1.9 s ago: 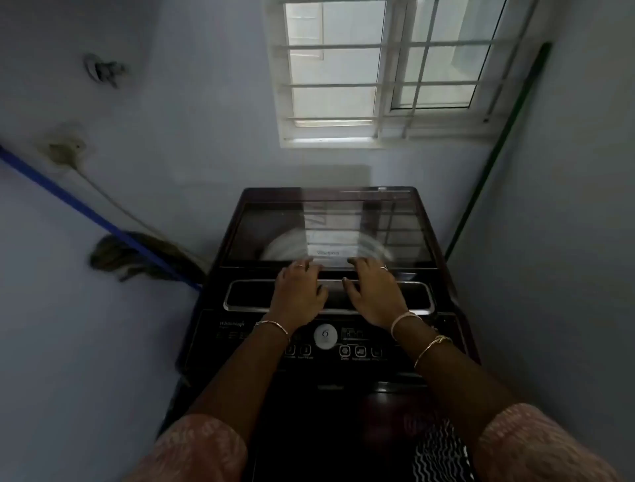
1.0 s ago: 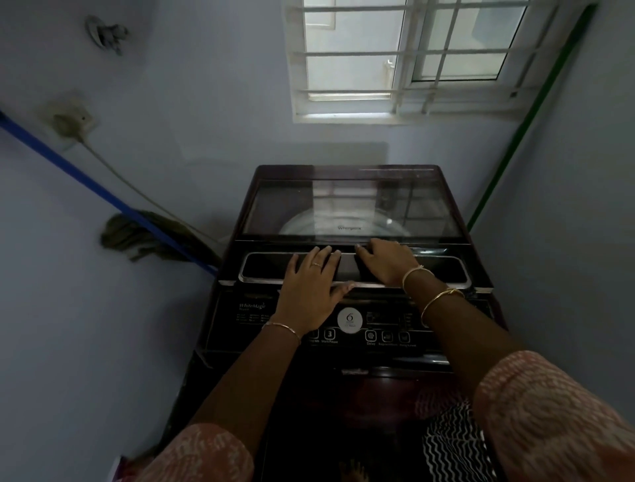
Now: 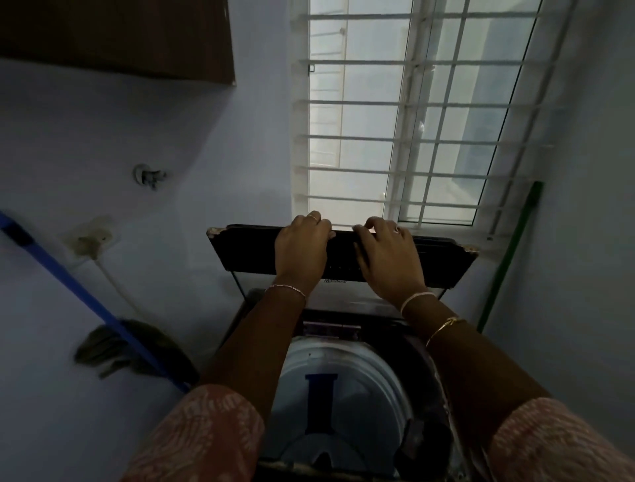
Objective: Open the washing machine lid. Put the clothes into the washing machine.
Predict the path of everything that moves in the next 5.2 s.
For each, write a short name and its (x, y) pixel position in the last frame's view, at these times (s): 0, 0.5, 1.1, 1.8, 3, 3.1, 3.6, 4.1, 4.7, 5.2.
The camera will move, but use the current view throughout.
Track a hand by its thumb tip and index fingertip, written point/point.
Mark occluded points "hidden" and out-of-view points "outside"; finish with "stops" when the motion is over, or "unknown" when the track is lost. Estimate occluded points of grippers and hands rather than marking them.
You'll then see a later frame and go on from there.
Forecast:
glass washing machine lid with black handle: (340, 276) (343, 266) (344, 267) (345, 267) (329, 250) stops
left hand: (326, 237)/(320, 244) (337, 221)/(331, 191) (335, 218)/(333, 182) (334, 220)/(334, 188) (424, 356)/(411, 314) (454, 388)/(440, 339) outside outside outside outside
right hand: (360, 243)/(362, 228) (354, 238)/(362, 192) (349, 228)/(359, 185) (351, 232)/(360, 191) (428, 365)/(452, 328) (451, 393)/(482, 360) outside outside outside outside

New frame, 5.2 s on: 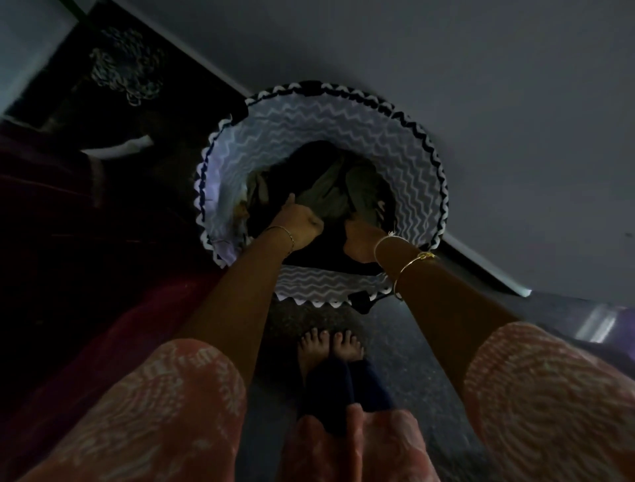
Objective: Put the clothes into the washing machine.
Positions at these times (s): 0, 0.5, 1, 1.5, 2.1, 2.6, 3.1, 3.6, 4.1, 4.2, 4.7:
dark olive green garment: (339, 194) (339, 199) (356, 177) hidden hidden hidden hidden hidden hidden hidden hidden
right hand: (346, 244)/(346, 237) (336, 227)/(350, 207) (362, 205)/(382, 160) unknown

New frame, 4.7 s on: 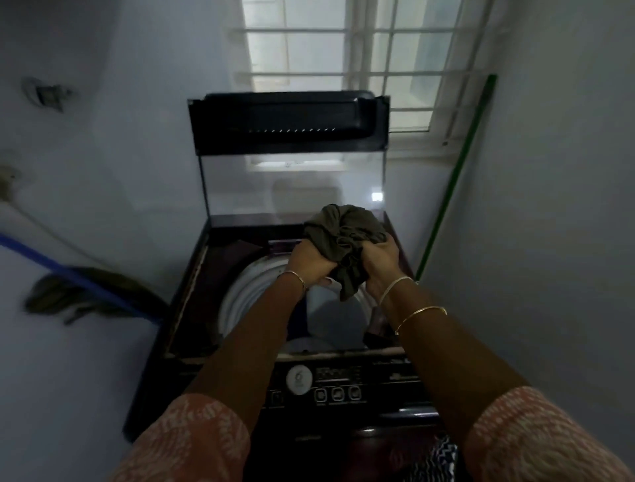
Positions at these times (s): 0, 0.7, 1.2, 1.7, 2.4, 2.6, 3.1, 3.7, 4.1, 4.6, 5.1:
dark olive green garment: (344, 238) (294, 300) (310, 330) hidden hidden hidden hidden hidden hidden hidden hidden
dark navy trousers: outside outside outside outside outside outside outside outside (529, 477) outside outside
left hand: (343, 263)/(341, 253) (281, 292)/(284, 287) (317, 280)/(321, 282) (500, 324)/(507, 322) (548, 479)/outside outside outside (481, 480)/(486, 480) outside/(499, 465) outside/(590, 467) outside
right hand: (350, 243)/(355, 227) (302, 290)/(322, 286) (347, 277)/(343, 270) (541, 345)/(537, 332) outside outside outside outside outside outside outside

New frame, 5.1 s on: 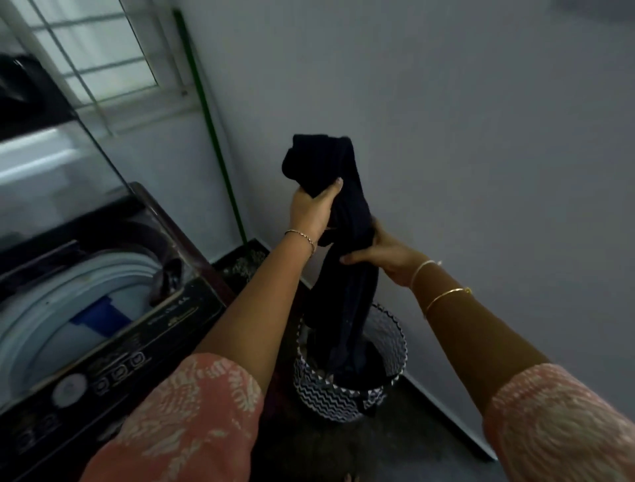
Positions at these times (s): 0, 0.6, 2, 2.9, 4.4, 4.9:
dark navy trousers: (344, 238) (327, 222) (285, 166) (262, 147) (52, 321) (73, 348)
left hand: (342, 178)/(331, 177) (276, 158)/(283, 158) (282, 135)/(268, 134) (228, 122)/(248, 132) (6, 291)/(41, 300) (32, 307)/(49, 327)
right hand: (343, 263)/(354, 218) (342, 206)/(340, 195) (283, 139)/(281, 122) (324, 137)/(286, 166) (49, 309)/(87, 287) (73, 320)/(85, 318)

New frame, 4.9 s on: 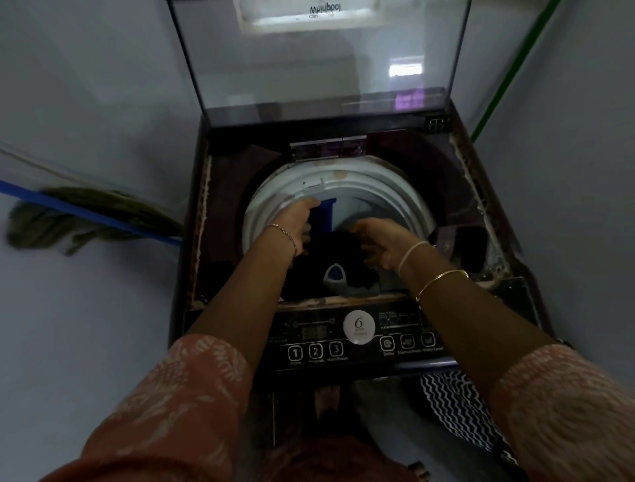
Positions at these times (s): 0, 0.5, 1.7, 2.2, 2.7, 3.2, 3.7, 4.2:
blue-grey striped garment: (542, 419) (542, 419) (542, 419) (507, 412) (562, 401) outside outside hidden
left hand: (324, 199)/(313, 217) (524, 189)/(523, 196) (576, 388)/(567, 389) (522, 410)/(496, 391) (538, 374)/(551, 387) outside outside unknown
right hand: (348, 232)/(349, 231) (552, 205)/(549, 206) (628, 439)/(634, 442) (571, 410)/(567, 407) (581, 425)/(587, 412) outside outside unknown

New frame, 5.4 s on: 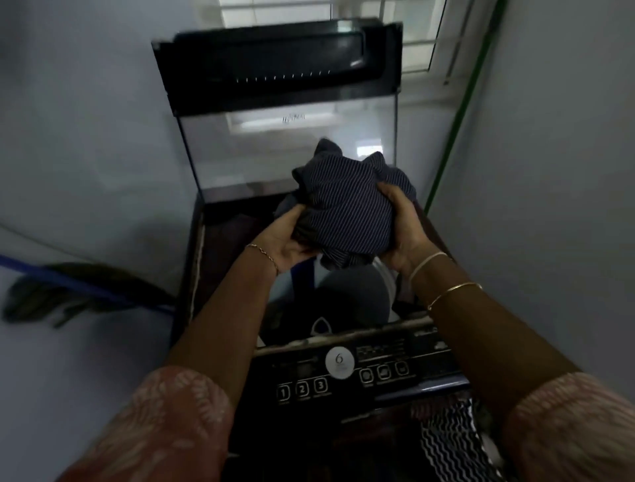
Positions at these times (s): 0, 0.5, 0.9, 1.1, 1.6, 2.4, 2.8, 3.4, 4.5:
blue-grey striped garment: (349, 207) (339, 276) (344, 305) hidden hidden hidden hidden hidden hidden
khaki beige garment: (514, 426) (514, 426) (514, 426) (514, 426) (514, 426) (514, 426) (514, 426) (498, 419) (617, 421)
left hand: (312, 206)/(322, 218) (313, 292)/(314, 289) (328, 278)/(329, 281) (349, 257)/(355, 260) (546, 256)/(564, 266) (585, 418)/(586, 428) (507, 425)/(496, 423) (480, 413)/(469, 412) (624, 385)/outside
right hand: (375, 186)/(357, 195) (339, 245)/(344, 252) (350, 252)/(366, 254) (376, 245)/(375, 249) (582, 260)/(573, 259) outside (559, 444)/(556, 444) (525, 444)/(533, 450) (592, 439)/(616, 399)

